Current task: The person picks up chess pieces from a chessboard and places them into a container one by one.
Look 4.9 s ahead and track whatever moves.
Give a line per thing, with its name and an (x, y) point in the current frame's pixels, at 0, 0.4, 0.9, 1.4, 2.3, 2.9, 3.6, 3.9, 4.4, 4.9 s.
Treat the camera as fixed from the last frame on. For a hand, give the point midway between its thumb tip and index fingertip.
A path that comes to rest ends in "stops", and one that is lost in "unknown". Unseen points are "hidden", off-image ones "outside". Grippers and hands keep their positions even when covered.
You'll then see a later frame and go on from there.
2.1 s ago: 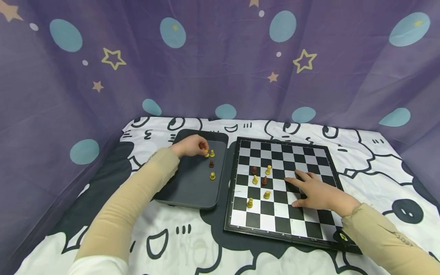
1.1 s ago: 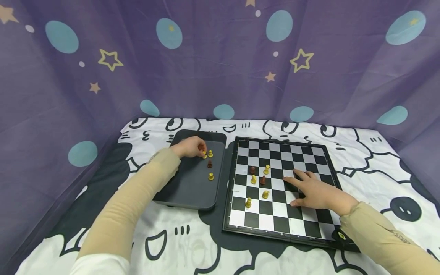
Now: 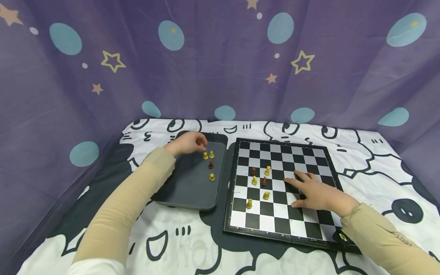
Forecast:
left hand: (201, 148) (206, 147) (219, 150) (237, 154) (251, 168) stops

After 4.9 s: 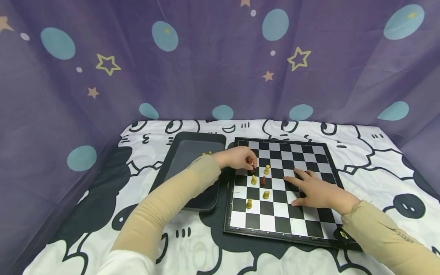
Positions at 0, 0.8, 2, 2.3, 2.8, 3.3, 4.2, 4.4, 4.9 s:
dark brown chess pawn: (253, 167) (233, 156) (204, 164) stops
left hand: (249, 169) (229, 156) (198, 162) (198, 166) (198, 167) (199, 165) (208, 159) (214, 160) (232, 162)

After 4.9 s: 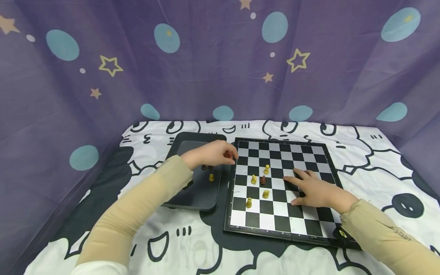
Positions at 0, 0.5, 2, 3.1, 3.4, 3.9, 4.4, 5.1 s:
pointed yellow chess piece: (254, 180) (254, 180) (254, 180) (254, 179) (254, 180) (254, 179) (253, 178) (243, 170)
left hand: (232, 161) (248, 169) (252, 179) (250, 180) (249, 180) (250, 180) (248, 178) (239, 171)

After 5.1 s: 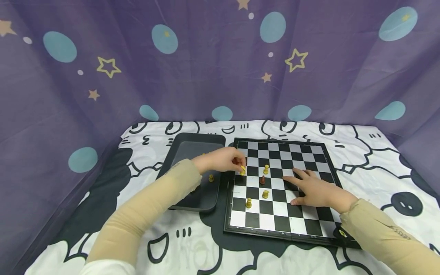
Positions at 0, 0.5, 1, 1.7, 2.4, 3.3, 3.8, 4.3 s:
pointed yellow chess piece: (243, 170) (227, 168) (214, 170) (201, 175) stops
left hand: (238, 171) (222, 168) (210, 169) (197, 175) (198, 178) (196, 174) (205, 169) (226, 174)

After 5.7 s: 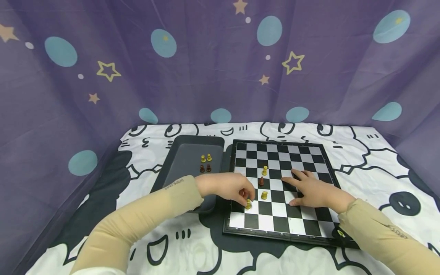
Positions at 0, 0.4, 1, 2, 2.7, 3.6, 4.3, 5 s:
tall yellow chess piece: (248, 204) (248, 204) (248, 204) (248, 203) (248, 203) (244, 198) (232, 188) (211, 167)
left hand: (245, 205) (245, 207) (244, 206) (243, 205) (243, 205) (241, 199) (227, 189) (206, 168)

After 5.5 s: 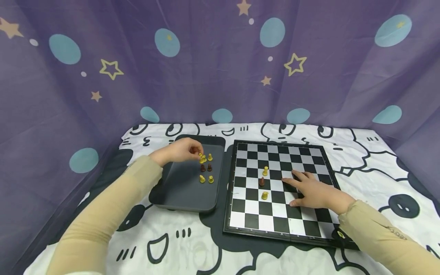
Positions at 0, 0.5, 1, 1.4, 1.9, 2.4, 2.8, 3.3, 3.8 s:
left hand: (196, 157) (195, 156) (191, 158) (191, 157) (192, 157) (191, 155) (192, 152) (204, 153) (221, 157)

